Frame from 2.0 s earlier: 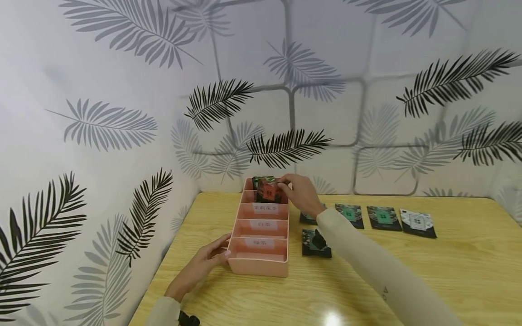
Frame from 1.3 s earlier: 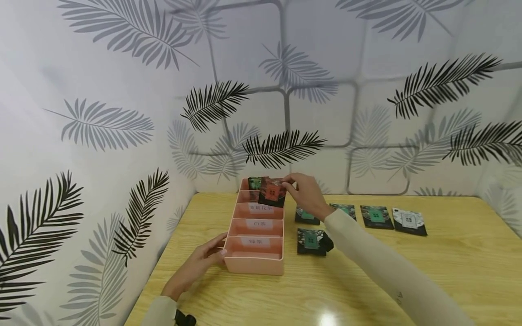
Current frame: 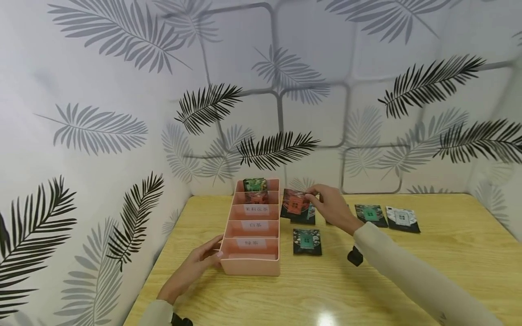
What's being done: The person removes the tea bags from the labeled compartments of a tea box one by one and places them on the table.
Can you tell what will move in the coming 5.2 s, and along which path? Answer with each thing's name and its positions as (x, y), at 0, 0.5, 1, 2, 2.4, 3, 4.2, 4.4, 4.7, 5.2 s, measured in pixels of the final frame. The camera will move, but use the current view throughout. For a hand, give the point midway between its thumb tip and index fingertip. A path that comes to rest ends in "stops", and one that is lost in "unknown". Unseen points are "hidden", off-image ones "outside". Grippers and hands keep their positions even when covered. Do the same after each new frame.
red and black tea bag: (295, 205) (308, 206) (321, 214) (341, 236) (342, 241) stops
right hand: (302, 194) (315, 195) (327, 202) (343, 220) (344, 224) (342, 224) (345, 216) (346, 215) (342, 212) (327, 206)

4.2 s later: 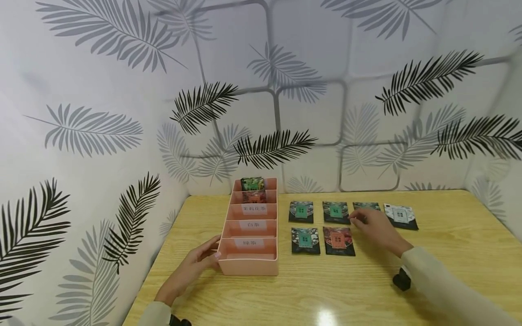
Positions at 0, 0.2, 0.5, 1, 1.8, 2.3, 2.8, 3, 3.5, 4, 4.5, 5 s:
right hand: (343, 214) (344, 213) (340, 210) (325, 205) (302, 200) (289, 196) (276, 193) (271, 192) (264, 192) (263, 189) (255, 190) (250, 195)

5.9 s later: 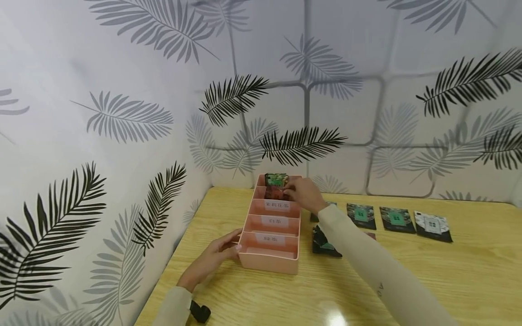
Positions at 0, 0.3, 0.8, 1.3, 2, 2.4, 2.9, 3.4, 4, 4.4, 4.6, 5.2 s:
red and black tea bag: (277, 192) (281, 188) (290, 186) (300, 186) (321, 198) (331, 203) (343, 211) (352, 216) (371, 227) (385, 233) (390, 235) (406, 247)
right hand: (283, 190) (287, 185) (298, 180) (309, 180) (327, 189) (336, 193) (347, 200) (357, 206) (375, 214) (388, 219) (392, 221) (405, 228)

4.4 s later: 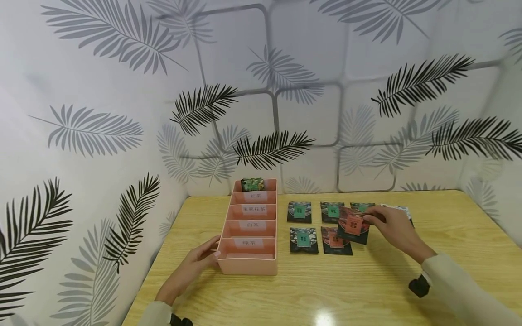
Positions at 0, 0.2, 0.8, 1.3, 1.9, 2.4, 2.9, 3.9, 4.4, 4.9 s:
red and black tea bag: (353, 225) (358, 228) (372, 237) (374, 241) stops
right hand: (356, 213) (360, 214) (371, 220) (372, 222) (370, 224) (371, 223) (372, 219) (350, 205) (328, 197) (304, 192)

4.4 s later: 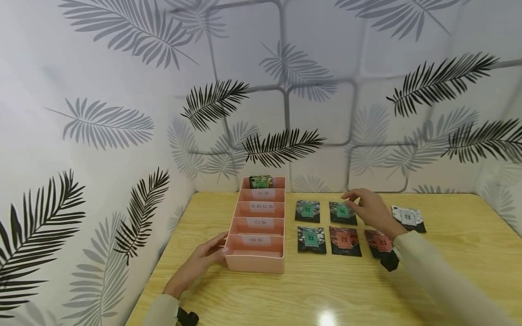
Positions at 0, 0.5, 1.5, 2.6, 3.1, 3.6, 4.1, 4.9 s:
right hand: (337, 197) (313, 192) (279, 181) (268, 178) (268, 179) (269, 179) (267, 181) (277, 176)

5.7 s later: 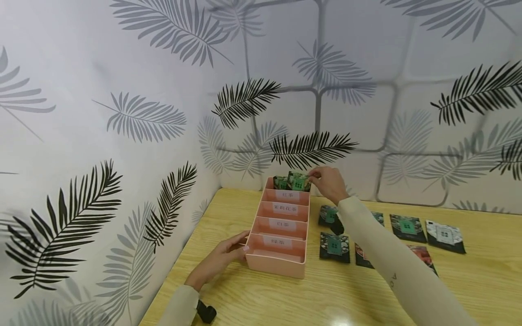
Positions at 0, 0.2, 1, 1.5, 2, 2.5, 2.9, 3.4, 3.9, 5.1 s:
green and black tea bag: (299, 182) (299, 180) (311, 181) (329, 188) (344, 199) (360, 209) (376, 218) (403, 228) (435, 244) (465, 271)
right hand: (306, 176) (307, 173) (320, 171) (337, 177) (352, 186) (368, 195) (384, 202) (408, 212) (437, 224) (459, 245)

